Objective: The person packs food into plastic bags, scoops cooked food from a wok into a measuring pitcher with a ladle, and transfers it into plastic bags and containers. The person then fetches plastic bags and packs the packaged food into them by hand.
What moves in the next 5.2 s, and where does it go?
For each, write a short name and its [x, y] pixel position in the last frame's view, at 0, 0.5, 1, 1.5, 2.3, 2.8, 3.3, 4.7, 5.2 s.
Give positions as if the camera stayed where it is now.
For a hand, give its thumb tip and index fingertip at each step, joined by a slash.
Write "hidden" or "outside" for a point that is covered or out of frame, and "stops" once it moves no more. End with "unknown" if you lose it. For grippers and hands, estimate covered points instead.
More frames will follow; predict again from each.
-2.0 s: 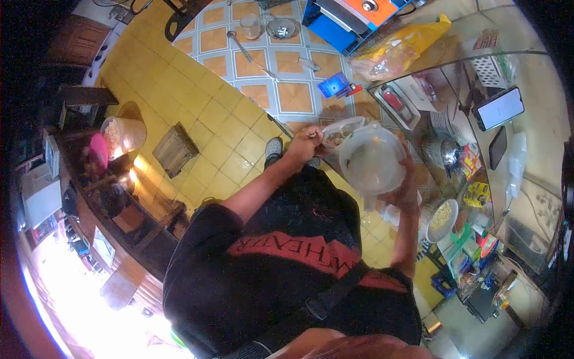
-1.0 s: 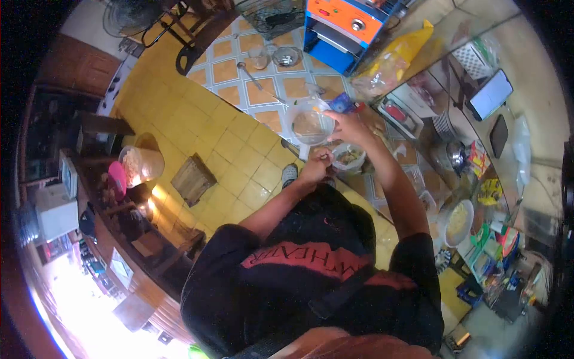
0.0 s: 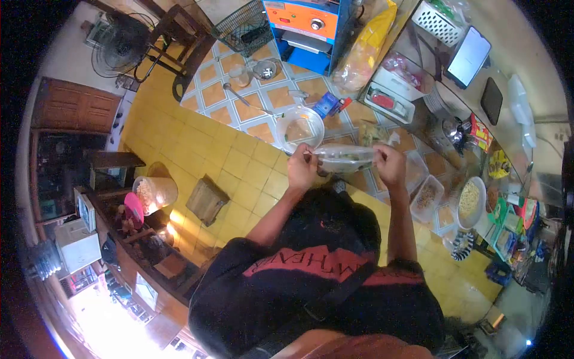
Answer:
clear plastic bag of vegetable soup: [344, 159] [350, 158] [357, 158] [357, 159] [341, 152] [335, 156] [350, 167] [352, 184] [352, 167]
left hand: [317, 151]/[313, 152] [320, 153]/[314, 151] [351, 158]/[363, 141] [365, 161]/[369, 148] [367, 155]/[365, 139] [358, 178]/[354, 154] [359, 175]/[359, 162] [345, 177]/[341, 185] [350, 171]/[351, 163]
right hand: [379, 151]/[377, 145] [383, 146]/[379, 142] [370, 146]/[365, 143] [339, 157]/[338, 137] unknown

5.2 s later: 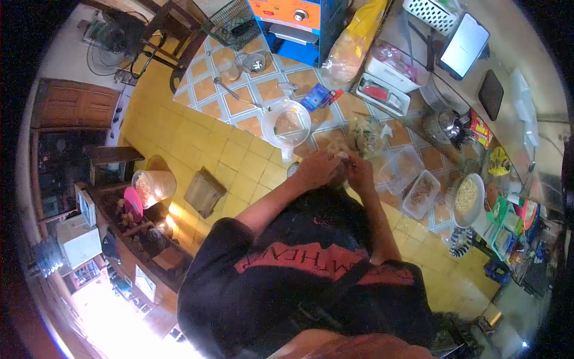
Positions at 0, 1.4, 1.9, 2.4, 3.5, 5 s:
clear plastic bag of vegetable soup: [339, 162] [332, 151] [326, 141] [330, 140] [334, 158] [413, 173]
left hand: [336, 166]/[337, 157] [329, 144]/[328, 140] [328, 145]/[326, 136] [329, 147]/[325, 135] [336, 150]/[340, 141] [405, 168]/[402, 163]
right hand: [341, 160]/[341, 155] [333, 145]/[332, 139] [331, 140]/[331, 135] [331, 139]/[332, 137] [341, 149]/[338, 146] [408, 206]/[408, 204]

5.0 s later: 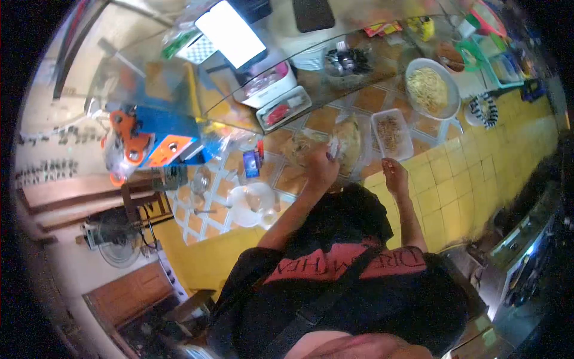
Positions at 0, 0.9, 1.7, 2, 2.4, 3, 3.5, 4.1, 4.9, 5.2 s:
small orange food morsel: hidden hidden hidden hidden hidden hidden [199, 214] [173, 340] hidden hidden
left hand: [335, 149]/[329, 148] [304, 169]/[299, 162] [259, 183]/[259, 186] [244, 184]/[244, 187] [243, 181]/[246, 181] [234, 184]/[237, 183] [194, 222]/[195, 214] [165, 333]/[178, 334] [334, 146]/[334, 138] [301, 207]/[302, 206]
right hand: [384, 161]/[384, 159] [343, 153]/[343, 146] [251, 195]/[248, 185] [254, 192]/[253, 183] [251, 191]/[251, 184] [251, 190]/[252, 183] [249, 189]/[250, 176] [341, 173]/[345, 164] outside outside

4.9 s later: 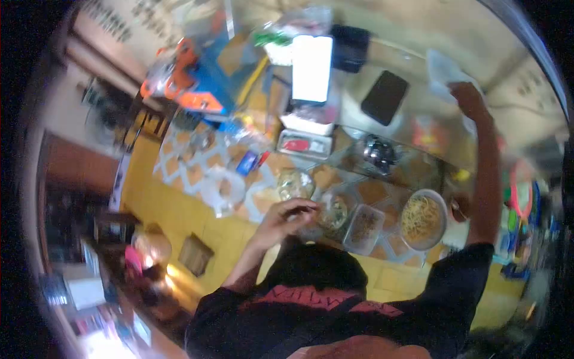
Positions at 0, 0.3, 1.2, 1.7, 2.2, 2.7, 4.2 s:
knotted clear plastic bag of soup: [295, 186] [295, 186] [295, 186] [295, 186] [295, 186] [291, 187] [278, 201]
clear rectangular plastic container: [444, 72] [441, 71] [448, 75] [302, 177] [257, 199] [250, 202] [278, 211]
left hand: [307, 214]/[314, 208] [256, 227]/[258, 226] [264, 226]/[266, 227] [207, 213]/[212, 214] [228, 206]/[220, 206] [229, 225]/[221, 219] [262, 215]/[262, 203]
right hand: [458, 94]/[449, 83] [453, 84]/[448, 76] [473, 76]/[469, 65] [320, 215]/[320, 209] [263, 225]/[261, 221] [295, 183]/[299, 177] [274, 192]/[280, 186]

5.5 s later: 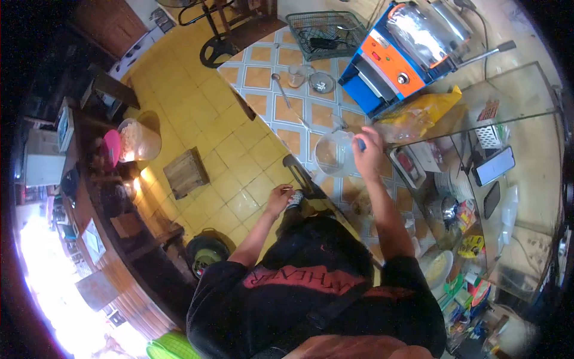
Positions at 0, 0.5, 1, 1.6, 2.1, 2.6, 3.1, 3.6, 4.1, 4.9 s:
translucent plastic measuring pitcher: [336, 153] [336, 155] [358, 176] [401, 201] [397, 210] [409, 218] [434, 257] [426, 324] [419, 348] [453, 314]
left hand: [293, 188]/[293, 185] [332, 180]/[321, 169] [337, 195]/[336, 183] [378, 223]/[381, 219] [372, 230]/[378, 224] [386, 231]/[389, 225] [414, 262]/[421, 258] [413, 326]/[418, 324] [411, 346]/[415, 342] [443, 320]/[447, 315]
right hand: [356, 138]/[358, 136] [422, 315]/[419, 311] [413, 200]/[417, 193] [390, 181]/[395, 179] [386, 179]/[380, 175] [410, 209]/[407, 208] outside [429, 340]/[433, 339] [422, 356]/[424, 357] outside/[470, 357]

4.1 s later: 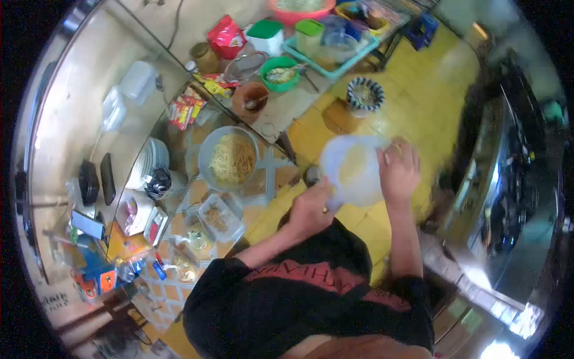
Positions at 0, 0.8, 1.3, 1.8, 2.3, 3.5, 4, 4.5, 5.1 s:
translucent plastic measuring pitcher: [355, 170] [293, 87] [256, 91] [247, 79] [239, 46] [237, 67] [237, 67] hidden hidden
round metal mesh strainer: [246, 66] [246, 66] [246, 66] [240, 63] [242, 9] [231, 53] [231, 53] hidden hidden
left hand: [338, 202]/[329, 194] [298, 117]/[289, 109] [274, 103]/[265, 110] [267, 91]/[258, 98] [246, 57]/[242, 63] [305, 279]/[307, 277] [298, 298]/[301, 294] [224, 308]/[230, 309] [238, 301]/[243, 301]
right hand: [383, 151]/[386, 146] [359, 10]/[347, 10] outside [251, 56]/[250, 55] [262, 10]/[259, 6] [261, 180]/[251, 176] [218, 252]/[208, 250] [99, 165]/[96, 150] [168, 46]/[164, 48]

